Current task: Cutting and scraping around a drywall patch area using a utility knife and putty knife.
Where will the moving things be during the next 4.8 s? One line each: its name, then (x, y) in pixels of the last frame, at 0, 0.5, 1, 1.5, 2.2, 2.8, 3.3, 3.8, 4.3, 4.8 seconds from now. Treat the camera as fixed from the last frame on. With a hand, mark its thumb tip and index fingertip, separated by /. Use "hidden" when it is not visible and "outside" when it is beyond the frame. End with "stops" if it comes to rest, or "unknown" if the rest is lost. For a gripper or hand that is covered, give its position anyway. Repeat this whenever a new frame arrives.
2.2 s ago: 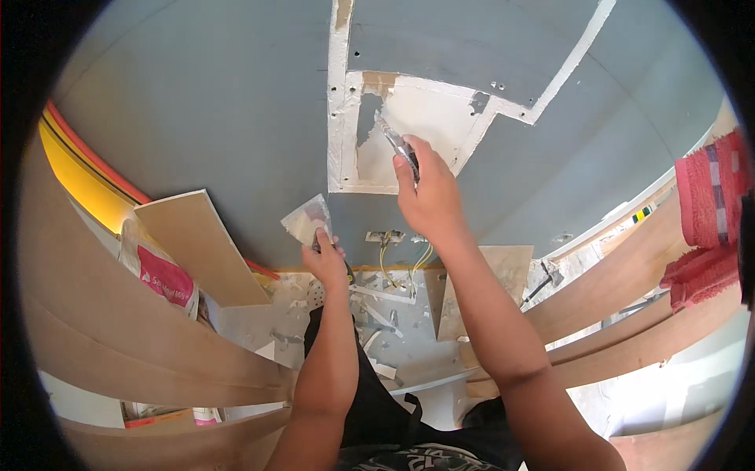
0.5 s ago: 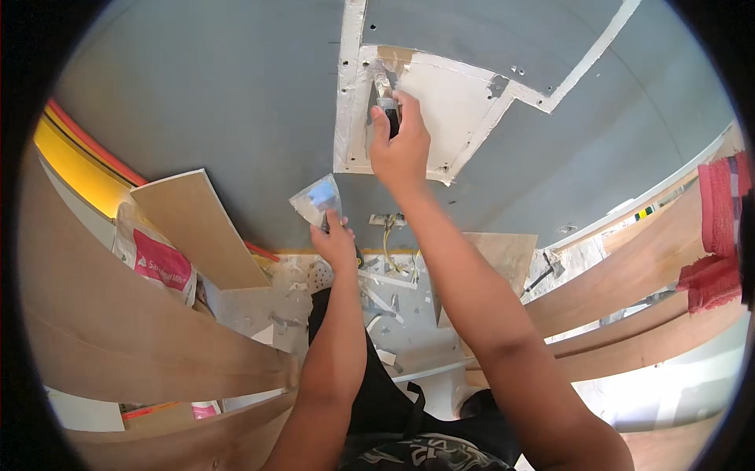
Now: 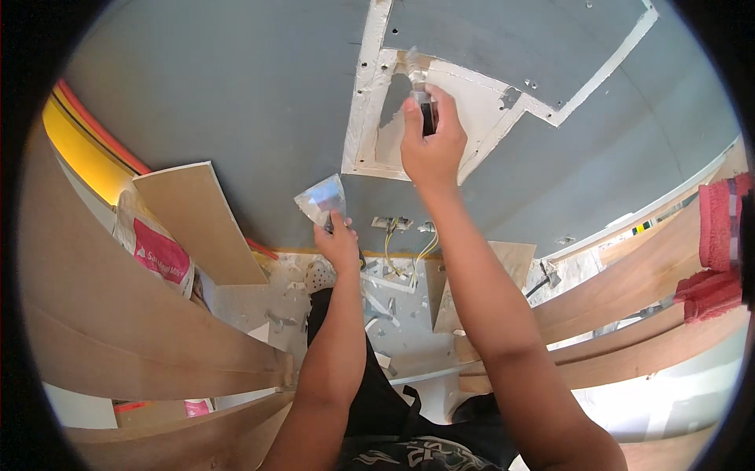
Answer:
silver and black utility knife: (422, 97) (424, 90) (459, 95) (484, 100) (523, 116) (507, 121) (500, 121) (496, 125) (487, 124) (494, 138)
putty knife with black and yellow handle: (327, 212) (330, 210) (322, 213) (311, 218) (307, 217) (313, 214) stops
left hand: (335, 206)/(334, 209) (337, 205)/(336, 209) (326, 208)/(326, 213) (317, 209)/(316, 218) (312, 209)/(312, 218) (319, 208)/(320, 216) (325, 205)/(324, 214) stops
right hand: (410, 99)/(424, 87) (427, 99)/(428, 84) (467, 103)/(461, 90) (494, 108)/(487, 96) (525, 119)/(520, 106) (510, 128)/(511, 107) (498, 130)/(503, 109) (493, 131)/(502, 110) (479, 130)/(496, 110) (493, 141)/(500, 122)

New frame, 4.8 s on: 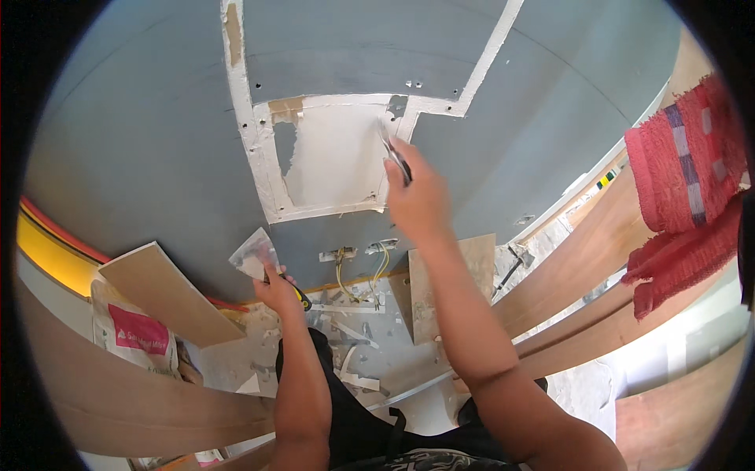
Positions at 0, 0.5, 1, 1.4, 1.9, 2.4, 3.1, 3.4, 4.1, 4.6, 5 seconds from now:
silver and black utility knife: (394, 153) (436, 120) (403, 149) (378, 124) (325, 132) (326, 127) (333, 137) (313, 142) (280, 151) (270, 150) (258, 150)
right hand: (393, 157)/(397, 134) (436, 131)/(436, 116) (403, 160)/(403, 150) (373, 137)/(372, 137) (329, 134)/(326, 144) (320, 136)/(325, 146) (325, 144)/(331, 138) (302, 149)/(313, 136) (266, 154)/(280, 144) (248, 145)/(266, 142) (258, 118)/(269, 123)

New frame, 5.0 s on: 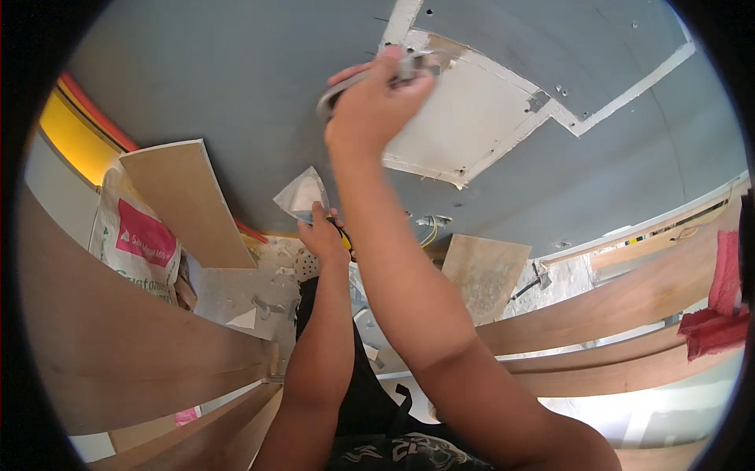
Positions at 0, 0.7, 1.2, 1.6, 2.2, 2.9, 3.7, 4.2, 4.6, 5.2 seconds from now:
silver and black utility knife: (375, 75) (423, 326) (461, 212) (454, 91) (486, 101) (487, 71) (487, 32) (515, 63) (486, 37) (471, 27)
putty knife with black and yellow handle: (311, 205) (324, 202) (351, 212) (388, 228) (387, 226) (394, 223) (378, 220) (387, 232) (403, 248) (403, 245)
left hand: (312, 199)/(315, 204) (335, 195)/(335, 198) (358, 207)/(354, 213) (398, 237)/(386, 245) (393, 233)/(383, 235) (400, 229)/(386, 232) (384, 226)/(373, 228) (392, 238)/(380, 242) (405, 253)/(392, 256) (408, 251)/(396, 255)
right hand: (394, 41)/(396, 53) (429, 326)/(427, 332) (458, 224)/(454, 218) (447, 94)/(451, 98) (482, 99)/(488, 93) (495, 25)/(508, 19) (512, 43)/(518, 34) (532, 65)/(535, 54) (509, 42)/(517, 34) (494, 36)/(505, 28)

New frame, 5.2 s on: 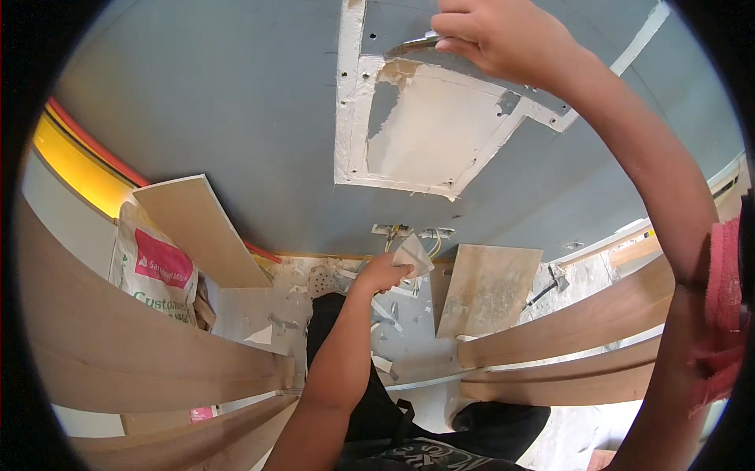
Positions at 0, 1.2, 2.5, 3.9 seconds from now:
silver and black utility knife: (427, 41) (445, 39) (425, 46) (502, 55)
right hand: (451, 46)/(462, 35) (448, 37)/(474, 25) (441, 50)/(456, 37) (513, 60)/(533, 46)

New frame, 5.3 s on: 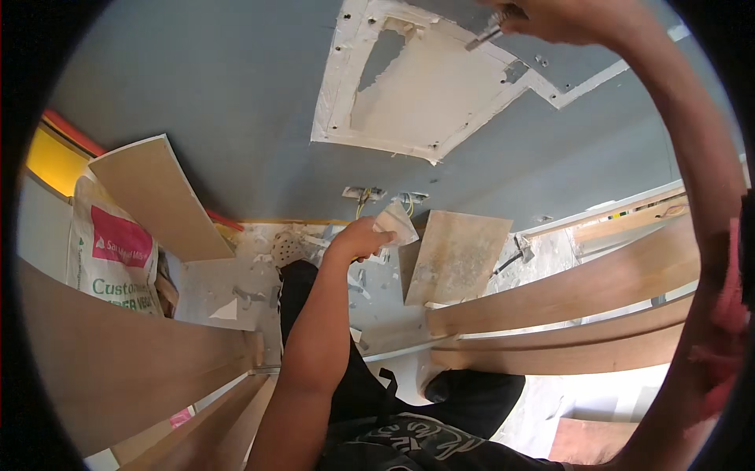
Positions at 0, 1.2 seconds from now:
silver and black utility knife: (492, 32) (439, 46)
right hand: (517, 18)/(529, 9) (463, 29)/(460, 24)

